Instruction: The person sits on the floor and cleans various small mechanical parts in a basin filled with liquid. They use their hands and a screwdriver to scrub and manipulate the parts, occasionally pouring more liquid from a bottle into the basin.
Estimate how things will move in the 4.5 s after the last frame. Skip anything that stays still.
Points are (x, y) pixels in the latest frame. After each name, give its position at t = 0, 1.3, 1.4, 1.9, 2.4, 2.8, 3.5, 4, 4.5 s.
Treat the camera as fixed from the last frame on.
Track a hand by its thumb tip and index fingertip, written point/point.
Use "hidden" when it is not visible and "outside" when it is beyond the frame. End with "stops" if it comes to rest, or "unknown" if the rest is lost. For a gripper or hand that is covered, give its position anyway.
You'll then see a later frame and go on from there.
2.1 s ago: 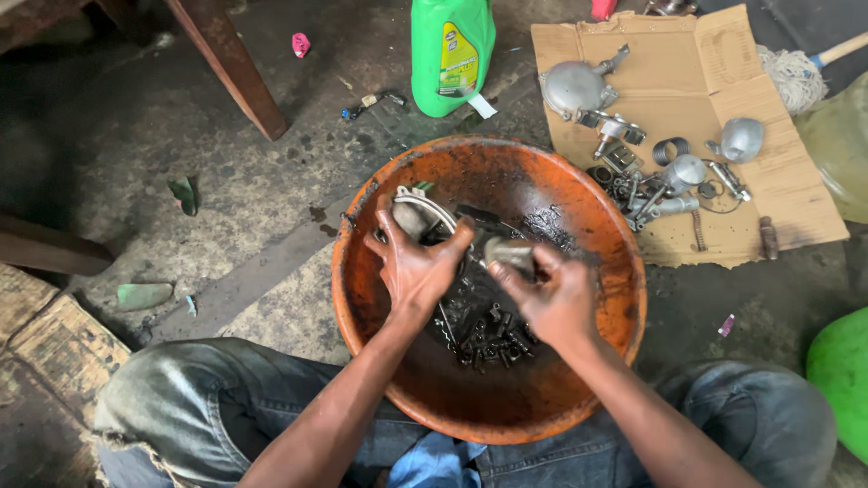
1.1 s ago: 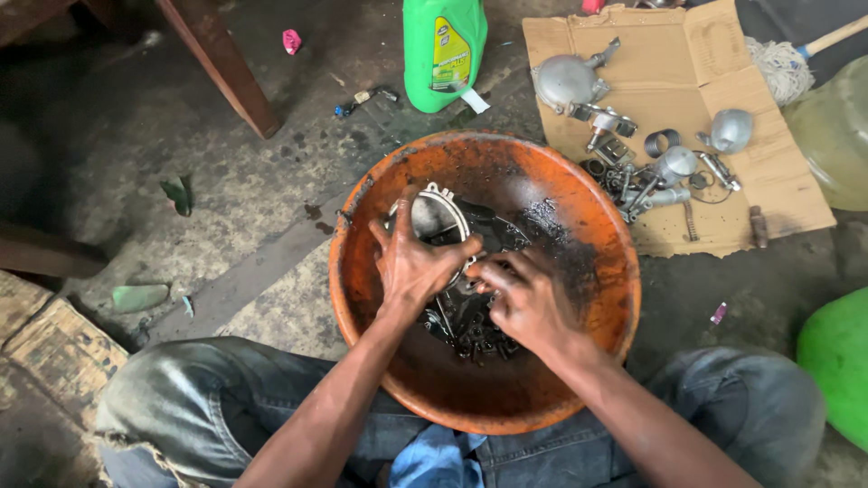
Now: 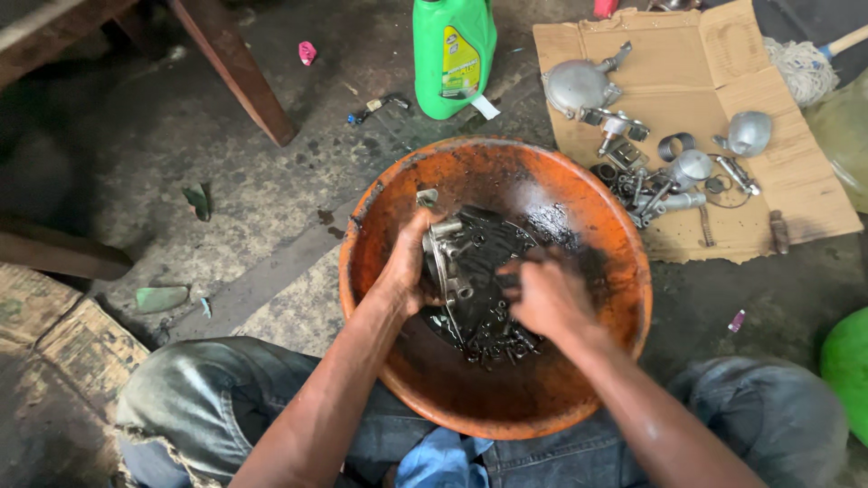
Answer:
round metal engine cover: (446, 264) (443, 271) (444, 267) (436, 260) (438, 239) (471, 235) (486, 242) (480, 242) (455, 270)
green-handled screwdriver: hidden (535, 263) (547, 253) (569, 264) (589, 252) (602, 236) (566, 231) (567, 231) (593, 208)
left hand: (440, 214)/(461, 239) (434, 217)/(457, 240) (434, 219)/(413, 238) (439, 217)/(387, 231) (456, 214)/(374, 212) (435, 236)/(420, 193) (449, 240)/(438, 218) (440, 237)/(430, 221) (427, 242)/(415, 221)
right hand: (518, 303)/(504, 277) (499, 262)/(498, 259) (499, 253)/(500, 251) (524, 257)/(529, 266) (533, 240)/(555, 239) (556, 228)/(566, 221) (534, 229)/(534, 223) (536, 231)/(535, 224) (535, 223)/(568, 197)

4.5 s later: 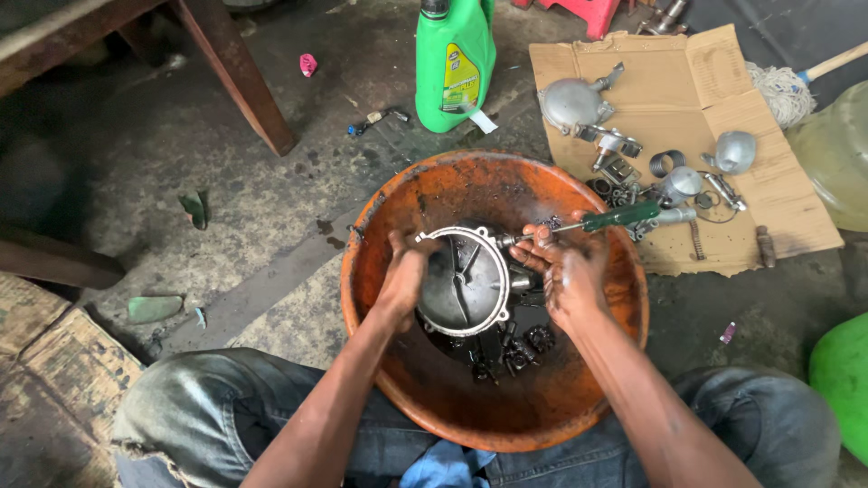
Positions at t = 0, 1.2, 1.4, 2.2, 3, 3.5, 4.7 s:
round metal engine cover: (460, 281) (448, 308) (448, 308) (445, 298) (466, 293) (461, 272) (455, 263)
small gray scrubbing pad: hidden hidden hidden (523, 299) (535, 245) (479, 279) (542, 284)
left hand: (433, 252)/(420, 232) (448, 242)/(467, 248) (453, 244)/(471, 250) (443, 243)/(453, 251) (448, 244)/(430, 238) (441, 231)/(419, 238) (400, 219)/(446, 225)
right hand: (541, 235)/(573, 210) (505, 315)/(502, 301) (500, 311)/(510, 299) (520, 309)/(529, 283) (543, 260)/(548, 233) (478, 284)/(485, 273) (536, 288)/(543, 276)

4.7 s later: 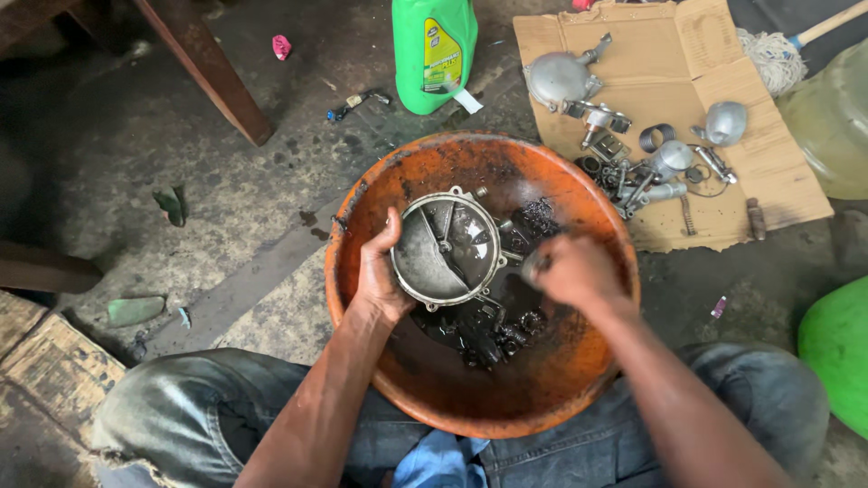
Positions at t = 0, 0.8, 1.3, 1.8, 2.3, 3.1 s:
small gray scrubbing pad: (534, 267) (429, 253) (431, 266) (440, 268) (456, 283) (453, 287)
left hand: (386, 206)/(434, 210) (399, 231)/(438, 214) (404, 247)/(439, 195) (405, 245)/(444, 204) (404, 249)/(445, 211) (408, 259)/(438, 200)
right hand: (528, 271)/(536, 259) (424, 256)/(438, 256) (433, 261)/(436, 250) (455, 286)/(443, 270) (456, 292)/(438, 276) (454, 288)/(452, 282)

